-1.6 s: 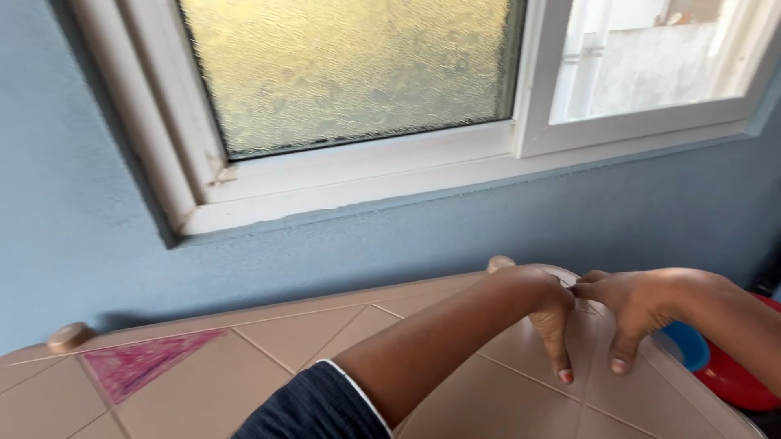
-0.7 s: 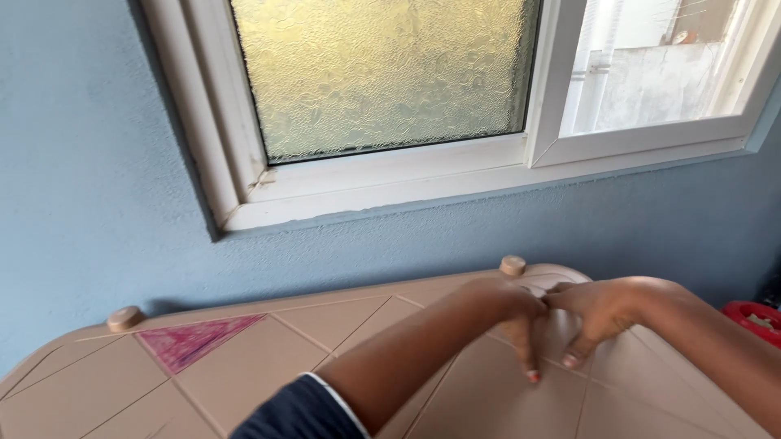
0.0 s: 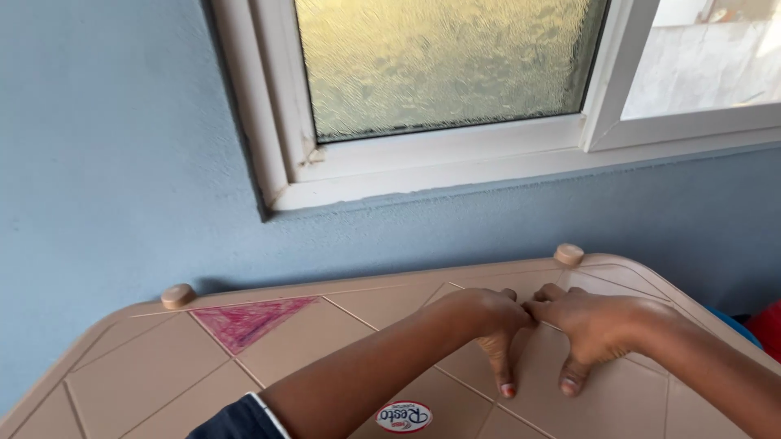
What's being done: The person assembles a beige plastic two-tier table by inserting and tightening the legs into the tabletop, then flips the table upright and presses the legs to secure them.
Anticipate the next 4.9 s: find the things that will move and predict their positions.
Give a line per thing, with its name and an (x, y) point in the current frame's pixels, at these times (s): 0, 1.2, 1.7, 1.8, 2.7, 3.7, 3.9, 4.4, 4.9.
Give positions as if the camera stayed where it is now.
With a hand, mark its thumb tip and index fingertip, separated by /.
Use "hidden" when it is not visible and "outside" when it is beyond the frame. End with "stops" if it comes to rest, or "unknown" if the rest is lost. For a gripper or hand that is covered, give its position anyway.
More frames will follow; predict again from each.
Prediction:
left hand: (502, 400)/(533, 343) (359, 436)/(414, 356) (365, 436)/(416, 359) outside/(406, 358) outside/(278, 373) outside/(165, 433) outside outside outside
right hand: (580, 396)/(529, 314) (426, 435)/(396, 344) (427, 432)/(395, 345) (405, 437)/(393, 340) outside/(261, 355) outside/(159, 419) outside/(141, 425) outside/(127, 429) outside/(261, 423)

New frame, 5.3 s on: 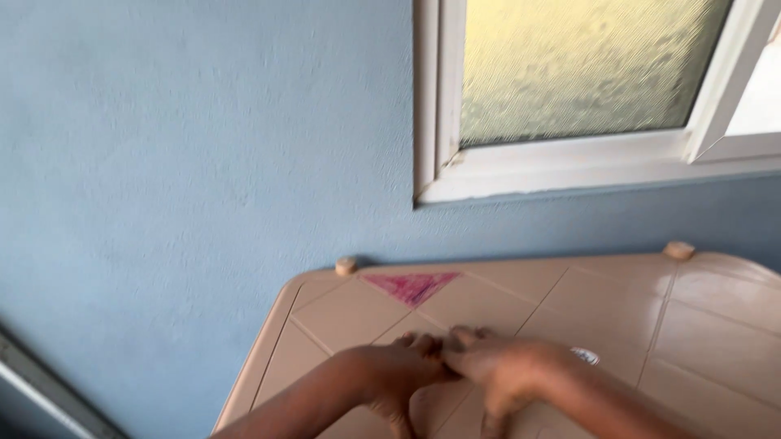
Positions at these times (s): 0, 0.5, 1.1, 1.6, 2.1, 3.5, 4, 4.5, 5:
left hand: outside/(468, 379) outside/(555, 398) outside/(589, 410) outside/(671, 402) outside/(754, 399) outside outside/(749, 333) (574, 335)/(539, 308) (581, 335)/(539, 311)
right hand: outside/(449, 355) outside/(526, 371) outside/(562, 382) outside/(658, 384) outside/(744, 364) outside outside (643, 361)/(628, 325) (655, 364)/(636, 330)

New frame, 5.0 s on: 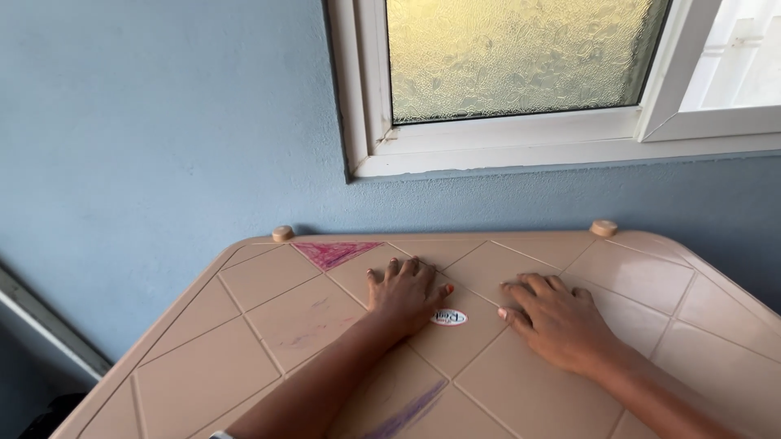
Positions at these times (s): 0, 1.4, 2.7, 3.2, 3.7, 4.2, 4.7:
beige plastic two-tier table: (445, 339) (445, 339) (445, 339) (445, 339) (443, 386) (444, 388) (427, 386)
left hand: (451, 287)/(430, 268) (277, 279)/(278, 251) (202, 418)/(216, 419) (177, 414)/(192, 412) outside (156, 431)/(180, 432) (235, 436)/(245, 424)
right hand: (506, 314)/(506, 287) (306, 317)/(333, 310) (323, 412)/(340, 417) outside outside outside outside

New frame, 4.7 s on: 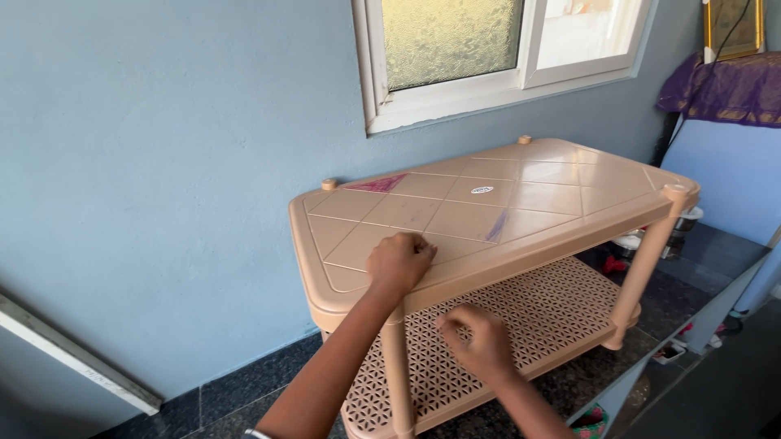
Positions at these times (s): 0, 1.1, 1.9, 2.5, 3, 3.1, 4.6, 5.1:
beige plastic two-tier table: (482, 244) (482, 244) (461, 231) (454, 237) (463, 234) (466, 234) (492, 230) (492, 230)
left hand: (435, 249)/(427, 252) (586, 231)/(578, 212) (668, 219)/(660, 179) (667, 226)/(674, 180) (677, 209)/(675, 181) (679, 196)/(671, 182) (468, 239)/(450, 231) (367, 238)/(358, 221)
right hand: (437, 321)/(444, 319) (574, 256)/(590, 213) (635, 234)/(639, 232) (633, 228)/(638, 225) (632, 229)/(646, 223) (640, 227)/(655, 221) (485, 237)/(477, 221) (387, 243)/(386, 225)

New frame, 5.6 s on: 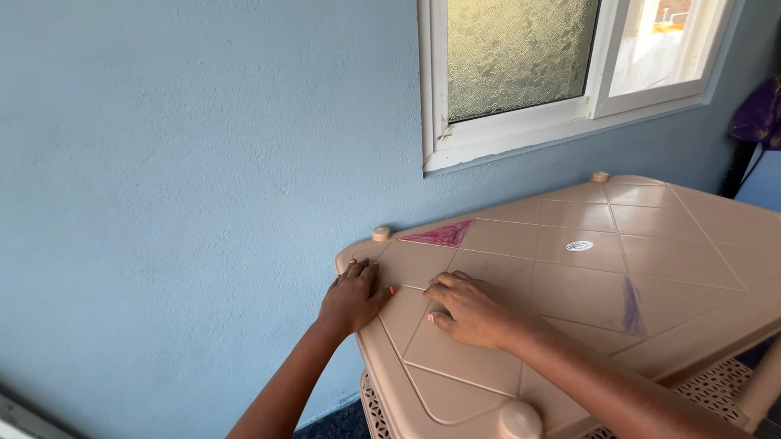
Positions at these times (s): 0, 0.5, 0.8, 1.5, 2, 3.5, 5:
beige plastic two-tier table: (580, 299) (580, 299) (545, 277) (552, 279) (554, 283) (539, 283) (539, 283)
left hand: (392, 289)/(372, 264) (330, 268)/(337, 263) (355, 276)/(368, 272) (371, 281)/(378, 275) (366, 294)/(369, 286) (586, 280)/(561, 250) (603, 245)/(582, 223)
right hand: (431, 318)/(429, 294) (381, 272)/(383, 254) (374, 253)/(381, 227) (370, 256)/(378, 231) (374, 253)/(383, 232) (604, 270)/(602, 238) (653, 239)/(638, 233)

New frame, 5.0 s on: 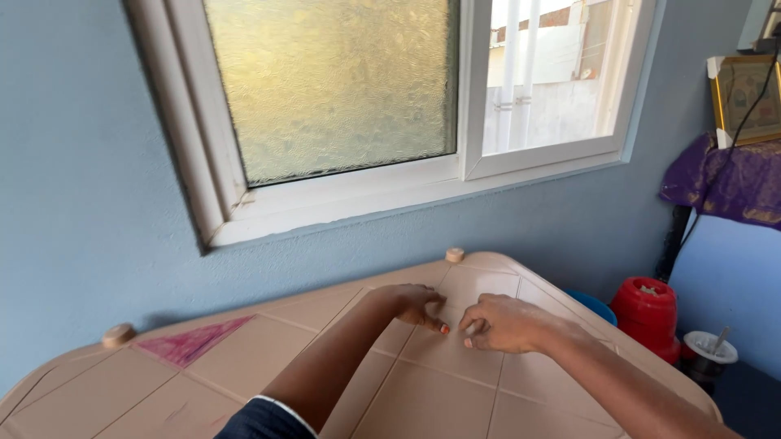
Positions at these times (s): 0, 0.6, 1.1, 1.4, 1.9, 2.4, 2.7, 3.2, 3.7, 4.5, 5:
beige plastic two-tier table: (366, 372) (366, 372) (366, 372) (366, 372) (334, 353) (335, 352) (342, 344) (361, 325) stops
left hand: (445, 334)/(441, 298) (460, 302)/(451, 275) (458, 262)/(447, 251) (458, 256)/(445, 253) (461, 247)/(443, 254) (460, 249)/(442, 253) (460, 249)/(442, 253) (453, 258)/(445, 249) (482, 292)/(459, 259) (494, 309)/(482, 278) (431, 334)/(426, 291)
right hand: (466, 346)/(463, 330) (494, 303)/(487, 283) (475, 267)/(469, 255) (472, 258)/(460, 252) (474, 256)/(457, 263) (476, 276)/(462, 280) (476, 274)/(465, 277) (500, 259)/(495, 258) (502, 280)/(480, 256) (531, 300)/(492, 267) (476, 325)/(437, 284)

